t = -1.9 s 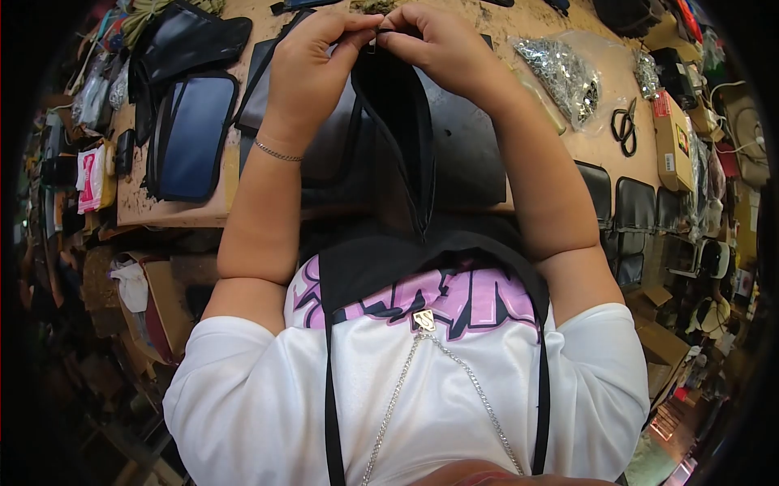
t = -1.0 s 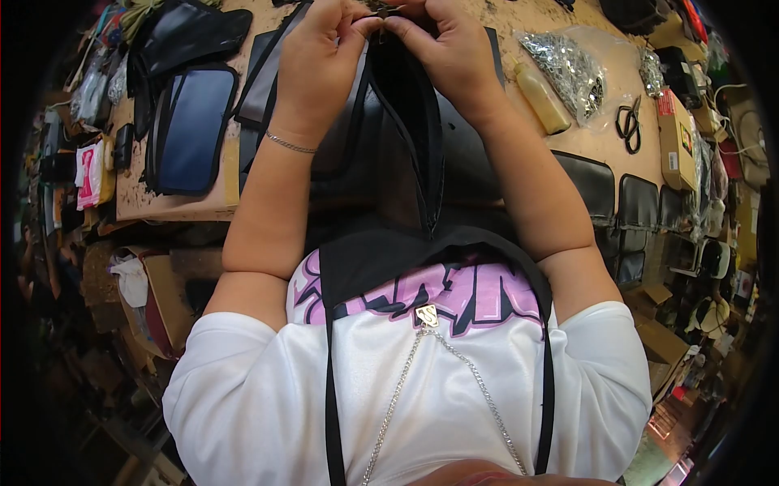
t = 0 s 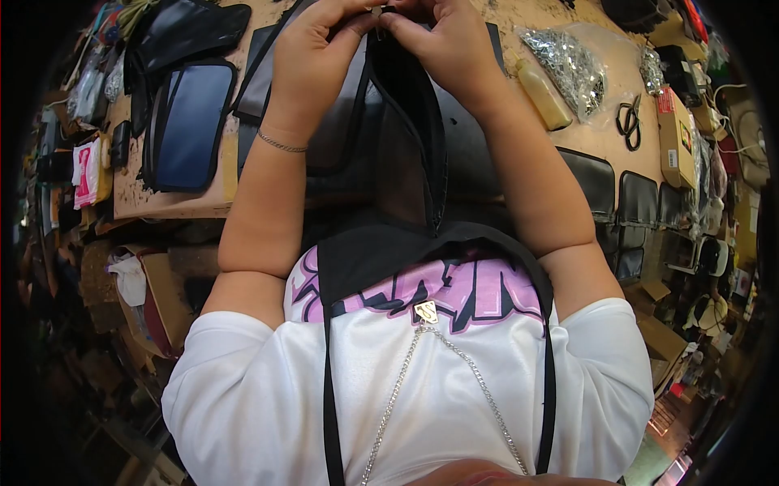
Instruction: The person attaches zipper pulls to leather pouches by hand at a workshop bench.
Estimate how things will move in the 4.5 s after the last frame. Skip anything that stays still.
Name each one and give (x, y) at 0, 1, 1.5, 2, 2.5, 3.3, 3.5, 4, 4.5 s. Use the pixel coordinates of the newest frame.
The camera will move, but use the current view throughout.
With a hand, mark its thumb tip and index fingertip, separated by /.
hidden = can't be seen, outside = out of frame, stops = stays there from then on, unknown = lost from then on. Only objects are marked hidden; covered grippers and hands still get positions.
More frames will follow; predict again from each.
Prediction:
grey-brown leather pouch: (408, 131) (409, 133) (409, 133) (411, 129) (414, 132) (409, 138) (413, 137) (418, 126) (415, 112)
metal zipper pull: (377, 17) (377, 28) (376, 29) (380, 27) (381, 36) (380, 33) (379, 31) (378, 29) (379, 11)
left hand: (369, 18)/(377, 7) (361, 22)/(331, 26) (360, 21)/(325, 31) (364, 20)/(333, 36) (364, 30)/(345, 40) (364, 28)/(372, 23) (374, 21)/(380, 14) (378, 9)/(378, 18) outside/(362, 6)
right hand: (386, 18)/outside (386, 24)/(378, 13) (385, 24)/(376, 12) (391, 21)/(383, 7) (400, 31)/(388, 19) (371, 41)/(371, 35) (379, 39)/(386, 29) (389, 54)/(398, 30) (398, 38)/(404, 35)

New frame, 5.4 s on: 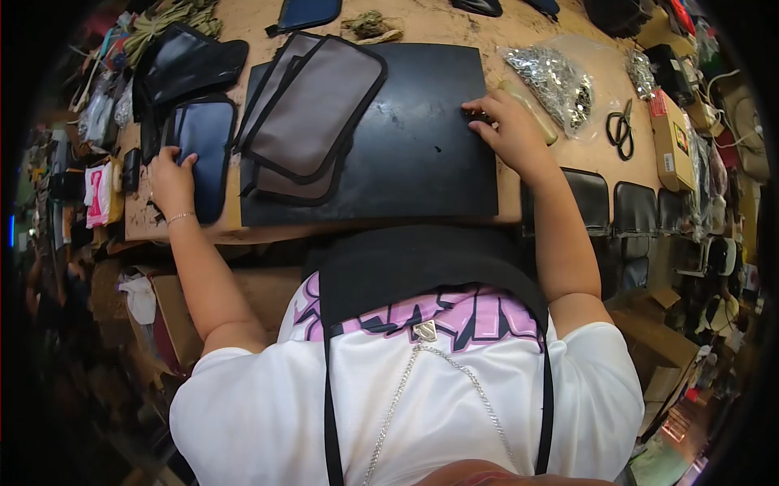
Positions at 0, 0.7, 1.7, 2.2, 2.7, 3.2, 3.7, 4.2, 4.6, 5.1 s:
navy blue leather pouch: (204, 156) (210, 123) (461, 151) (461, 158) (478, 152) (477, 156) (463, 164) (440, 161) (435, 161) (427, 182)
left hand: (186, 158)/(173, 151) (182, 101)/(166, 87) (411, 57)/(408, 34) (431, 49)/(429, 47) (434, 52)/(422, 47) (444, 55)/(435, 47) (417, 48)/(410, 48) (410, 29)/(409, 34) (388, 33)/(395, 37) (420, 44)/(423, 52)
right hand: (475, 119)/(471, 104) (476, 121)/(473, 101) (468, 181)/(463, 122) (452, 100)/(455, 63) (444, 44)/(440, 42) (447, 34)/(450, 24) (422, 82)/(423, 39) (424, 100)/(427, 55) (423, 111)/(417, 98) (474, 237)/(470, 213)

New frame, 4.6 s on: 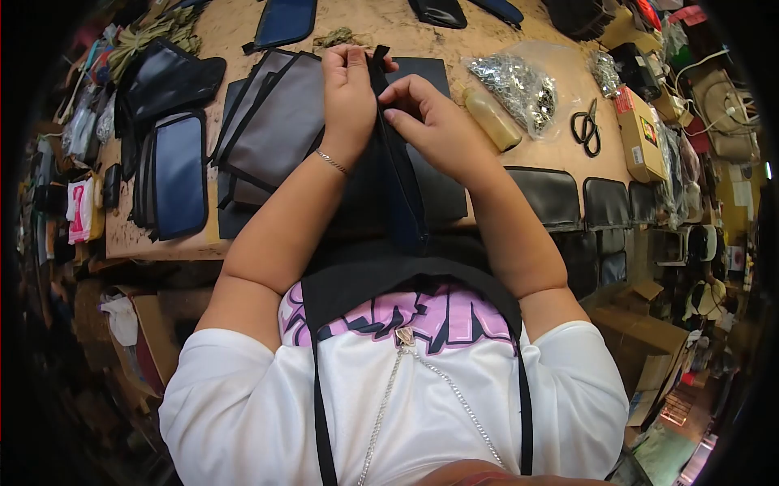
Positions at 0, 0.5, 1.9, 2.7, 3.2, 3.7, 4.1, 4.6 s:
navy blue leather pouch: (402, 164) (395, 184) (382, 156) (385, 153) (390, 156) (393, 157) (399, 155) (396, 162)
metal zipper pull: (443, 118) (443, 118) (409, 86) (387, 71) (398, 81) (406, 80) (410, 61) (388, 61)
left hand: (355, 47)/(362, 51) (385, 56)/(388, 63) (371, 61)/(363, 59) (379, 73)/(376, 67) (387, 74)/(367, 71) (397, 78)/(373, 79) (394, 62)/(397, 43) (374, 60)/(385, 46)
right hand: (388, 119)/(383, 106) (441, 231)/(436, 209) (422, 91)/(415, 78) (393, 65)/(391, 58) (406, 72)/(403, 63) (414, 77)/(409, 66) (416, 72)/(406, 51) (398, 65)/(390, 63)

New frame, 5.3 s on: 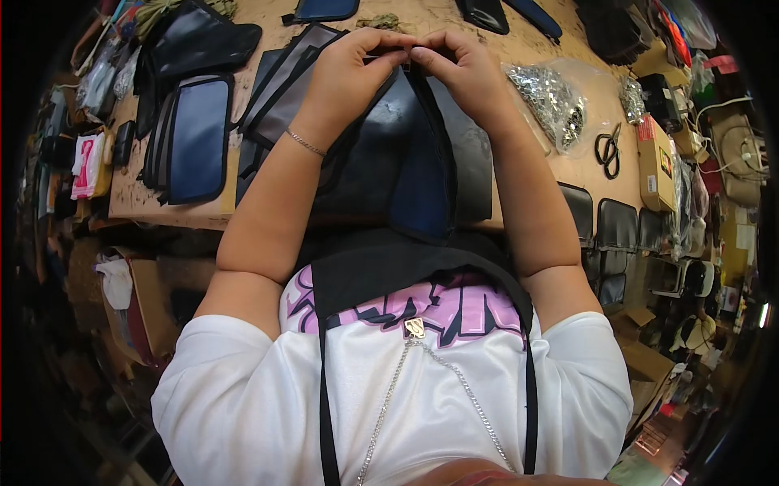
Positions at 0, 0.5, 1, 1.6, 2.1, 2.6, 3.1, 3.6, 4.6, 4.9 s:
navy blue leather pouch: (424, 156) (423, 156) (427, 156) (429, 159) (433, 162) (433, 164) (434, 163) (433, 163) (439, 169) (439, 173)
metal zipper pull: (408, 60) (397, 59) (411, 61) (410, 69) (415, 71) (418, 72) (422, 75) (424, 78) (417, 99) (419, 111)
left hand: (400, 54)/(408, 42) (395, 58)/(385, 44) (404, 54)/(393, 45) (399, 58)/(383, 53) (409, 67)/(418, 51) (411, 63)/(402, 53) (413, 63)/(400, 59) (416, 62)/(403, 58) (411, 77)/(423, 70) (419, 71)/(426, 68)
right hand: (414, 56)/(413, 51) (402, 58)/(409, 36) (422, 56)/(422, 36) (418, 64)/(414, 49) (420, 69)/(429, 42) (421, 73)/(428, 51) (429, 71)/(425, 54) (429, 70)/(427, 56) (418, 88)/(418, 79) (430, 106)/(436, 93)

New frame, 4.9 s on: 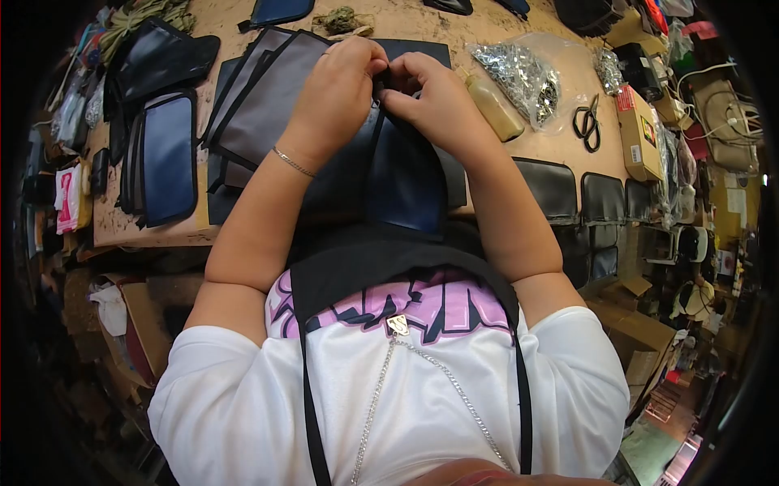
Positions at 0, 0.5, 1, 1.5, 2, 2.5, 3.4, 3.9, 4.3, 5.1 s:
navy blue leather pouch: (407, 164) (406, 165) (413, 162) (319, 82) (257, 105) stops
navy blue leather pouch: (169, 157) (169, 157) (169, 157) (169, 157) (169, 156) (373, 138) (411, 141) (424, 147) (412, 141) (428, 154)
metal zipper pull: (375, 103) (406, 103) hidden hidden hidden hidden hidden hidden hidden hidden
left hand: (371, 62)/(377, 58) (404, 75)/(408, 73) (424, 88)/(426, 81) (191, 22)/(182, 26) (162, 158)/(138, 157) (302, 114)/(339, 89) (394, 60)/(381, 47) (395, 51)/(400, 43) (385, 49)/(388, 42) (385, 50)/(385, 46)
right hand: (386, 97)/(391, 83) (410, 111)/(414, 93) (430, 116)/(431, 111) (468, 78)/(461, 64) (393, 148)/(385, 123) (462, 115)/(459, 69) (426, 192)/(417, 139) (408, 53)/(402, 31) (401, 44)/(397, 38) (402, 73)/(402, 57)

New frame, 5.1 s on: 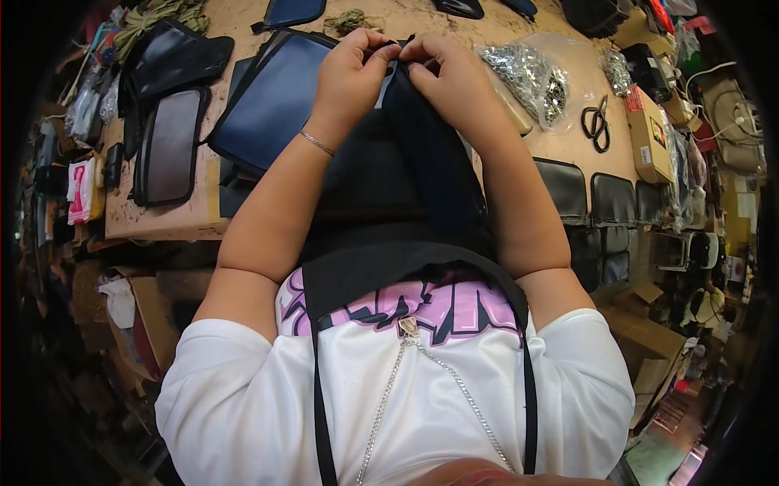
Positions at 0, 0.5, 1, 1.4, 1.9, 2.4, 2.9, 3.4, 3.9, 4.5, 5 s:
navy blue leather pouch: (435, 148) (443, 160) (393, 143) (390, 149) (371, 141) (359, 143) (367, 147) (368, 148) (373, 151) (375, 152) (364, 155)
metal zipper pull: hidden hidden hidden hidden hidden (562, 92) (563, 78) (439, 94) (428, 69) (433, 69) (421, 66)
left hand: (393, 49)/(393, 45) (393, 49)/(388, 50) (382, 39)/(382, 41) (391, 56)/(383, 51) (352, 30)/(349, 30) (336, 56)/(329, 58) (385, 66)/(379, 58) (395, 67)/(393, 57) (414, 69)/(410, 42) (414, 66)/(419, 45) (411, 61)/(419, 46)
right hand: (409, 70)/(409, 55) (419, 85)/(408, 76) (447, 217)/(414, 198) (544, 94)/(546, 85) (558, 84)/(565, 90) (562, 86)/(564, 85) (572, 81)/(570, 73) (448, 95)/(440, 86) (436, 69)/(434, 58) (443, 73)/(439, 63) (428, 65)/(419, 58)

